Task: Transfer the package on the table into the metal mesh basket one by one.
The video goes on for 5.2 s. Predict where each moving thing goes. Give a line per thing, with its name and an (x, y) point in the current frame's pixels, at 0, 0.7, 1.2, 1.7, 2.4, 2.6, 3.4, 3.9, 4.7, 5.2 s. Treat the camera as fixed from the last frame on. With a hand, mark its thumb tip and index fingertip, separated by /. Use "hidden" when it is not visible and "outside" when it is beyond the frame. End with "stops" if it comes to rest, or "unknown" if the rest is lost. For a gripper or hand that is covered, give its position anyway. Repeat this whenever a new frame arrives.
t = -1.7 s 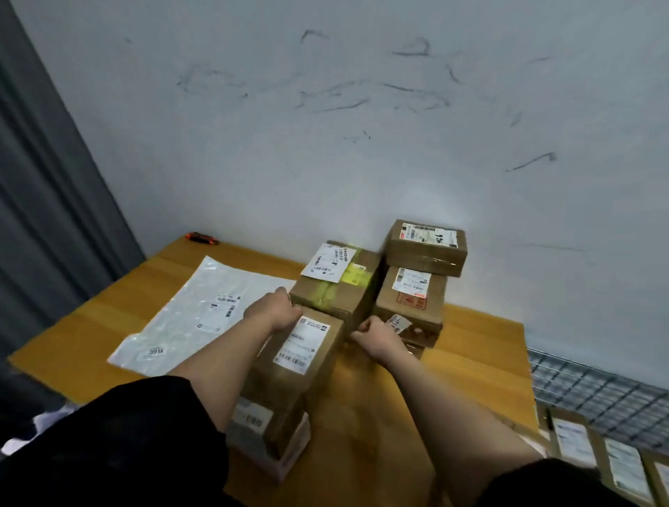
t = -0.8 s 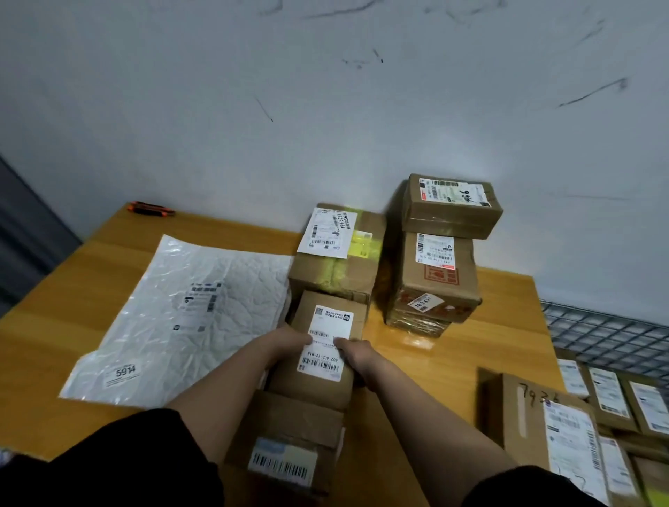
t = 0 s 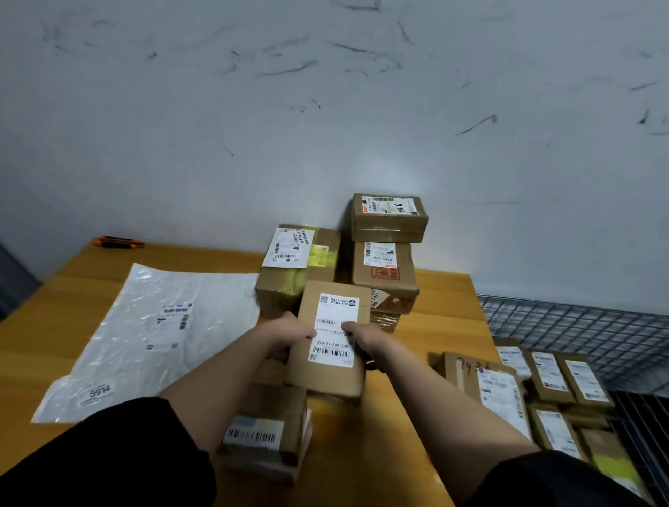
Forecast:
brown box with white shipping label: (330, 338) (517, 318) outside outside outside outside outside outside (624, 395) (609, 400)
left hand: (314, 332)/(296, 324) (501, 297)/(477, 310) outside outside outside outside outside outside/(666, 398) (630, 436)/(616, 409) (626, 448)/(614, 428)
right hand: (342, 324)/(347, 331) (562, 306)/(539, 300) outside outside outside outside outside outside (645, 409)/(635, 413) (632, 413)/(623, 416)

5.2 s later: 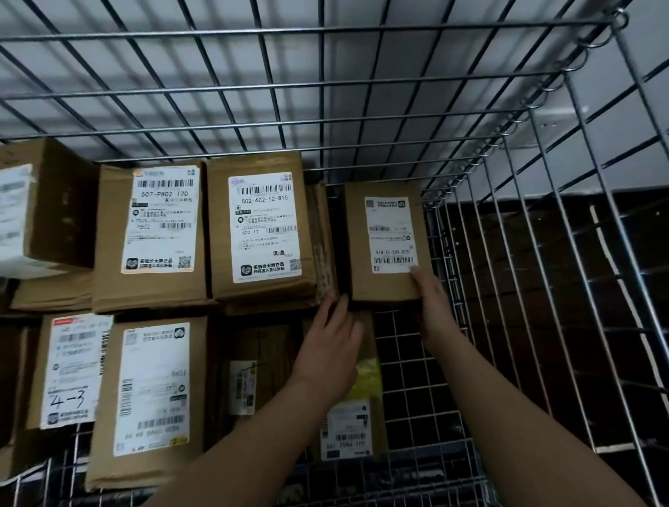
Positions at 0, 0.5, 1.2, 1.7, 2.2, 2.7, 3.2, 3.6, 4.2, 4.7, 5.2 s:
brown box with white shipping label: (387, 243) (372, 253) (294, 304) stops
left hand: (359, 351)/(356, 310) (371, 352)/(362, 295) (373, 318)/(359, 294) unknown
right hand: (411, 267)/(409, 266) (397, 275)/(405, 264) (416, 272)/(422, 269) unknown

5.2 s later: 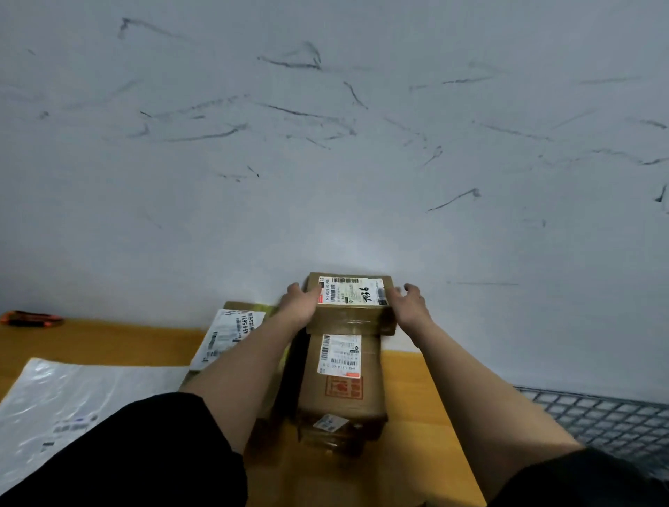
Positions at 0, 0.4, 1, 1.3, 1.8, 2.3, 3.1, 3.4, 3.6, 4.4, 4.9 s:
small brown box marked 7936: (351, 300) (353, 297) (454, 348) (638, 451) outside outside outside outside outside outside outside
left hand: (319, 280)/(299, 285) (321, 284)/(315, 281) (422, 300)/(411, 310) (621, 437)/(540, 419) outside outside outside outside outside outside outside
right hand: (388, 284)/(405, 284) (383, 287)/(385, 294) (512, 356)/(492, 371) outside outside outside outside outside outside outside outside

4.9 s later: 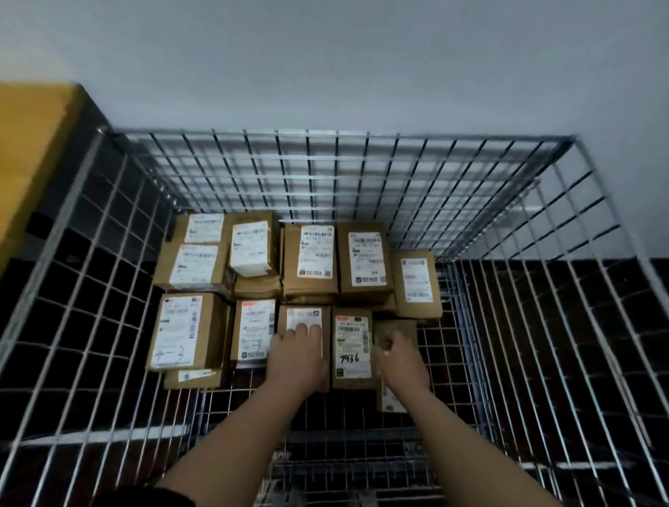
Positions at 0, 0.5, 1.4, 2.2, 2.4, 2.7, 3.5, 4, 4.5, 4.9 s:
long brown box with red stamp: outside outside outside outside outside outside outside hidden hidden (286, 166)
left hand: (323, 353)/(315, 325) (170, 235)/(132, 167) unknown
right hand: (375, 342)/(389, 338) (290, 168)/(311, 138) unknown

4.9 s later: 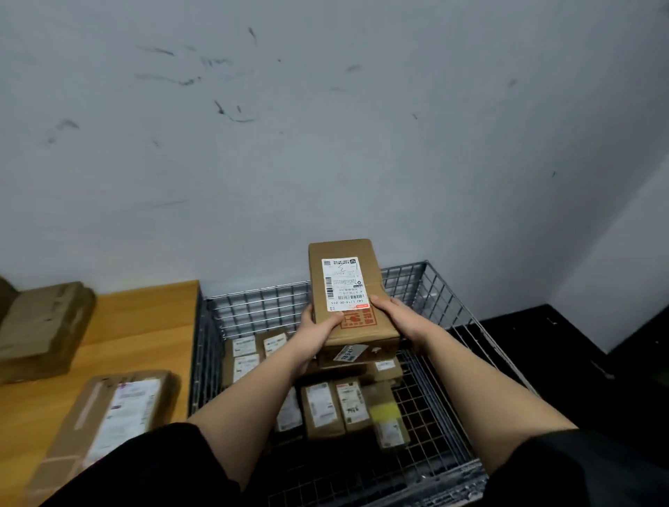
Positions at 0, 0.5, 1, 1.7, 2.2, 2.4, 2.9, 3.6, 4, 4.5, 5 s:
long brown box with red stamp: (350, 298) (420, 328) (424, 378) (423, 405) (419, 407) (419, 408) (409, 393) stops
left hand: (340, 311)/(313, 302) (433, 343)/(407, 338) (433, 386)/(412, 380) (433, 414)/(411, 404) (429, 428)/(411, 410) (429, 429)/(415, 413) (414, 384)/(409, 385) (390, 267)/(373, 258) (368, 243)/(349, 237) (231, 283)/(202, 279) outside
right hand: (365, 294)/(368, 301) (436, 329)/(435, 329) (434, 382)/(439, 384) (430, 405)/(436, 409) (428, 408)/(431, 407) (428, 407)/(429, 403) (427, 385)/(427, 384) (418, 259)/(416, 251) (400, 231)/(393, 224) (287, 254)/(283, 244) (61, 347)/(80, 324)

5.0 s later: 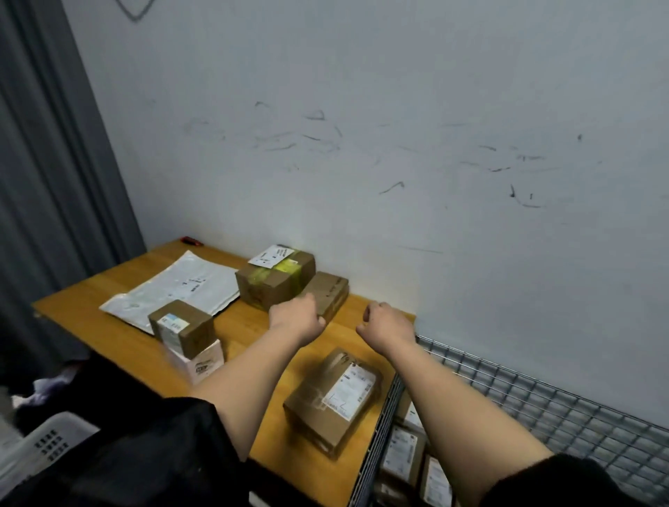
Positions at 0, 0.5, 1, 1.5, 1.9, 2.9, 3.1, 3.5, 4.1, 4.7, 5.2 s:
plain taped brown box with black print: (325, 294) (325, 294) (325, 294) (325, 294) (319, 299) (340, 265) (341, 268) (358, 308) (523, 380) (612, 424) (630, 436)
left hand: (321, 311)/(310, 302) (289, 292)/(280, 288) (270, 278)/(265, 274) (278, 286)/(275, 283) (304, 291)/(294, 285) (317, 254)/(305, 262) (305, 252)/(297, 260) (303, 267)/(311, 278) (461, 347)/(460, 357) (561, 384)/(550, 386) (588, 382)/(582, 389)
right hand: (360, 320)/(368, 312) (334, 292)/(341, 287) (306, 281)/(318, 278) (306, 297)/(321, 296) (318, 297)/(338, 303) (326, 261)/(344, 277) (328, 262)/(356, 279) (368, 302)/(384, 316) (589, 399)/(591, 418) outside outside

